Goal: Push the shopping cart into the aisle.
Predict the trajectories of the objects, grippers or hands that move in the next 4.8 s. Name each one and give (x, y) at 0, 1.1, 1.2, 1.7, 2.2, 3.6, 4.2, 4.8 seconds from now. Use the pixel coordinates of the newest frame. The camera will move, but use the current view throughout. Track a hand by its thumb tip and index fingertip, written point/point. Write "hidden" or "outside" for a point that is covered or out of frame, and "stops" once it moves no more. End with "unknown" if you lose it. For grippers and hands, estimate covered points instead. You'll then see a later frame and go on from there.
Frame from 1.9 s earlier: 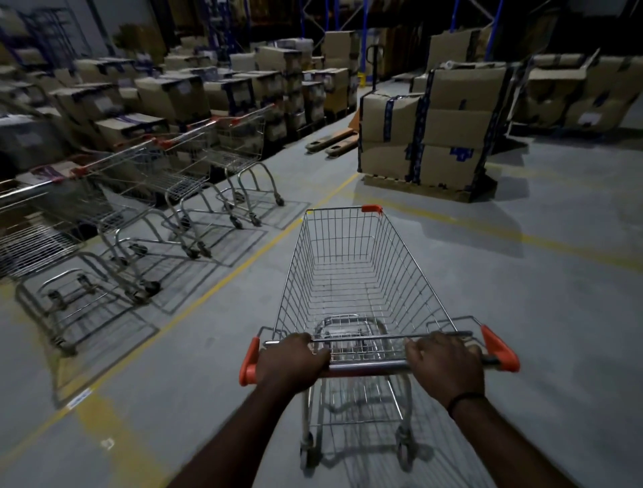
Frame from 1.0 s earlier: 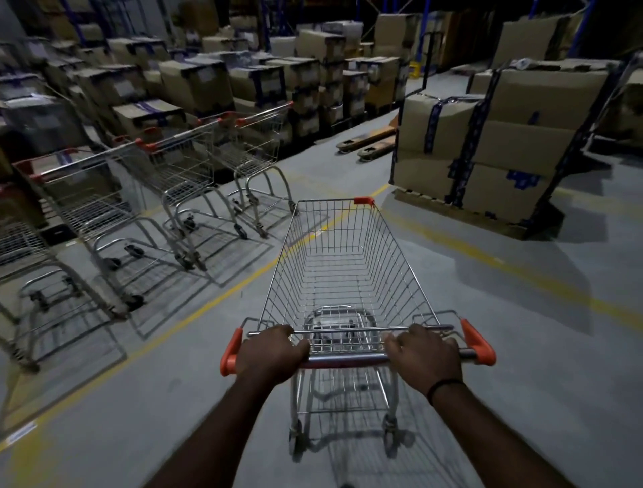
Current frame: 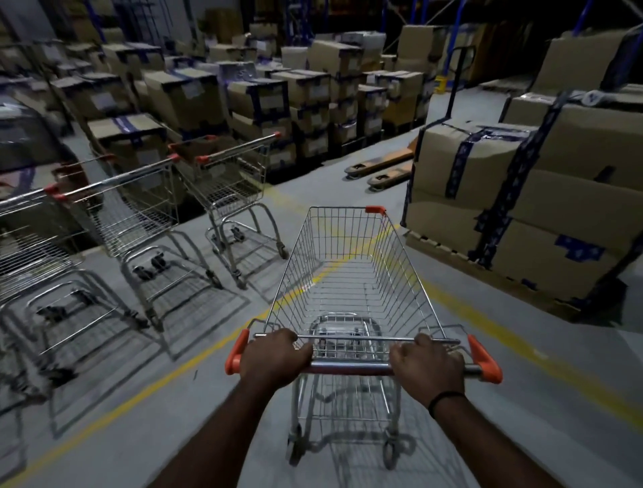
wire shopping cart with orange handle ends: (348, 282) (345, 202) (344, 197) (336, 175) (328, 164) (272, 158) (264, 156) (260, 152)
left hand: (314, 340)/(296, 342) (321, 187)/(311, 196) (322, 180)/(312, 190) (327, 150)/(319, 160) (326, 135)/(321, 144) (290, 122)/(288, 130) (288, 116)/(286, 128) (288, 101)/(281, 106)
right hand: (400, 344)/(401, 354) (366, 187)/(368, 199) (364, 180)/(367, 192) (363, 153)/(366, 159) (355, 139)/(358, 144) (309, 118)/(313, 124) (305, 116)/(307, 122) (292, 102)/(289, 107)

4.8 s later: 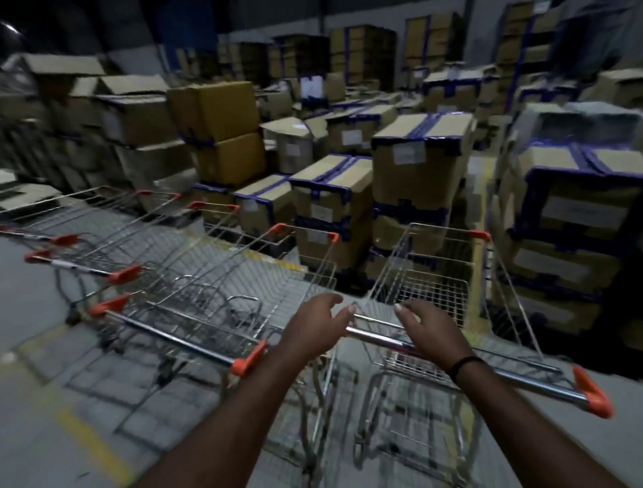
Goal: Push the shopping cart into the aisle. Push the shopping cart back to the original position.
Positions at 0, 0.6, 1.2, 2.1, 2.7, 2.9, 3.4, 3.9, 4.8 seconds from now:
wire shopping cart with one orange front corner: (50, 208) (50, 208) (50, 208) (50, 208) (50, 208) (50, 208) (50, 208) (35, 219) (63, 206)
left hand: (354, 307)/(341, 299) (58, 414)/(69, 388) outside outside outside outside outside outside outside
right hand: (394, 307)/(397, 310) (76, 383)/(71, 392) outside outside outside outside outside outside outside

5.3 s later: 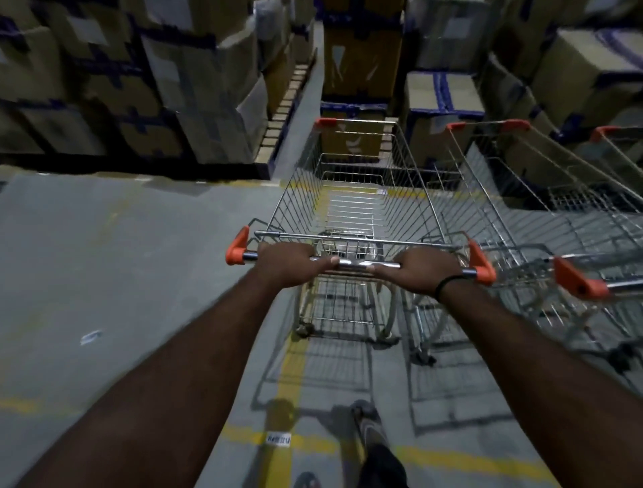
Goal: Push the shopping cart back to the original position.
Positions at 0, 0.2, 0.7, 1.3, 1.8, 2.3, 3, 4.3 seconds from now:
wire shopping cart with one orange front corner: (354, 196) (355, 202) (348, 225) (340, 248) (352, 260) (368, 278) (372, 289) (374, 324)
left hand: (337, 253)/(310, 267) (335, 269)/(310, 277) (318, 307)/(295, 320) (302, 376)/(275, 382) (327, 413)/(287, 426) (354, 464)/(304, 480) outside outside
right hand: (368, 267)/(403, 279) (343, 286)/(377, 295) (334, 335)/(381, 336) (340, 423)/(394, 406) (393, 460)/(446, 442) outside outside outside

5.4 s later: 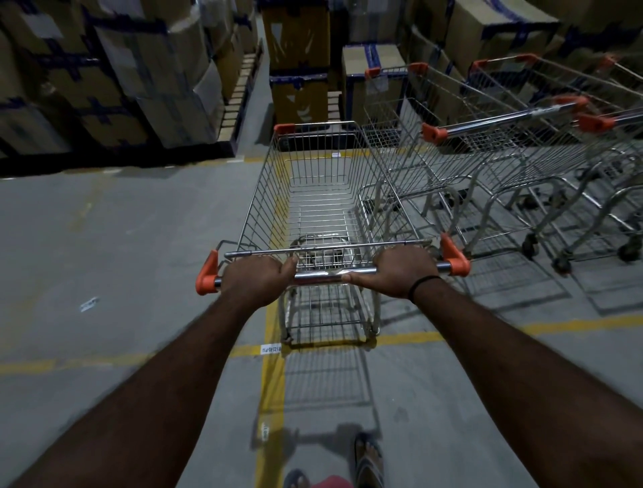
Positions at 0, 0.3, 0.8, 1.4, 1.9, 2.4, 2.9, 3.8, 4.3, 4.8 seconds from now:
wire shopping cart with two orange front corners: (432, 116) (432, 116) (432, 116) (432, 116) (438, 113) (432, 118) (432, 131) (448, 158) (457, 165) (462, 174)
left hand: (296, 256)/(272, 282) (292, 259)/(277, 277) (364, 212)/(348, 224) (447, 137)/(432, 149) (488, 118)/(480, 121) (491, 119)/(470, 132) (485, 137)/(465, 148) (517, 171)/(481, 190) (529, 190)/(491, 208) (538, 205)/(507, 231)
right hand: (344, 280)/(387, 280) (344, 277)/(383, 280) (372, 222)/(391, 233) (455, 151)/(467, 167) (497, 113)/(501, 106) (500, 116)/(512, 130) (507, 132)/(516, 145) (545, 165)/(555, 185) (562, 185)/(575, 202) (580, 198)/(589, 215)

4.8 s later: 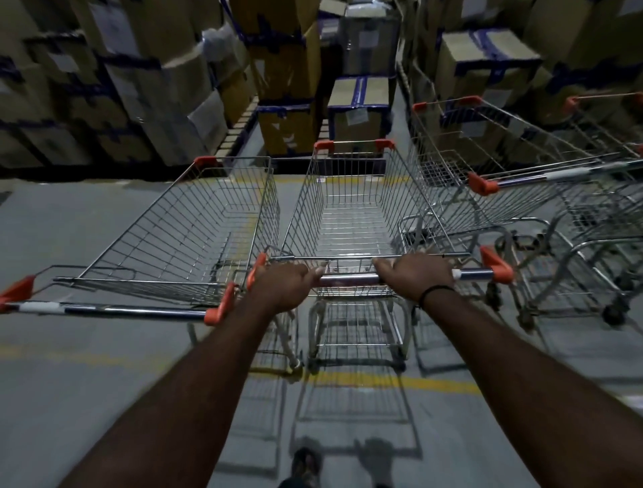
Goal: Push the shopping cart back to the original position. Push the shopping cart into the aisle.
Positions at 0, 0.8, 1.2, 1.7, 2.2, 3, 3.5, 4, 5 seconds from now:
wire shopping cart with two orange front corners: (357, 216) (350, 227) (346, 232) (353, 233) (353, 234) (355, 234) (356, 233) (348, 229) (348, 229)
left hand: (320, 264)/(309, 286) (269, 311)/(273, 281) (252, 316)/(263, 295) (243, 315)/(257, 300) (244, 317)/(256, 304) (243, 316)/(259, 298) (261, 314)/(263, 298) (378, 298)/(375, 292) (522, 177)/(519, 179)
right hand: (375, 261)/(404, 278) (374, 273)/(406, 293) (372, 281)/(403, 298) (372, 288)/(404, 312) (370, 291)/(404, 318) (370, 291)/(404, 320) (373, 289)/(400, 309) (384, 289)/(392, 299) (543, 174)/(544, 183)

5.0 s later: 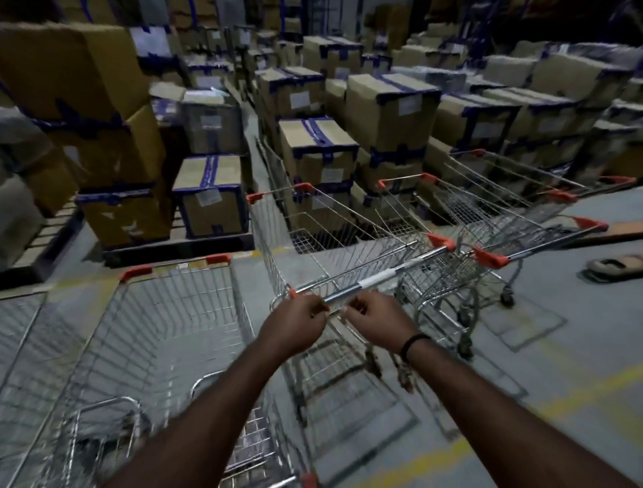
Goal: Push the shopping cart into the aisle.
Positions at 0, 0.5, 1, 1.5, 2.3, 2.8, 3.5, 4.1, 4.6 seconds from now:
wire shopping cart with white handle label: (327, 247) (325, 245) (330, 248) (343, 265) (350, 303) (358, 318) (363, 331) (368, 337) (370, 336)
left hand: (327, 311)/(327, 310) (351, 299)/(334, 298) (356, 297)/(335, 309) (376, 326)/(346, 338) (384, 419)/(362, 407) (363, 482)/(345, 437) outside/(345, 472) outside/(345, 484) outside/(343, 474)
right hand: (344, 308)/(348, 315) (372, 264)/(385, 276) (373, 271)/(395, 284) (393, 297)/(415, 309) (436, 357)/(455, 368) (467, 394)/(492, 398) (482, 418)/(512, 425) (489, 431)/(515, 436) (488, 427)/(525, 444)

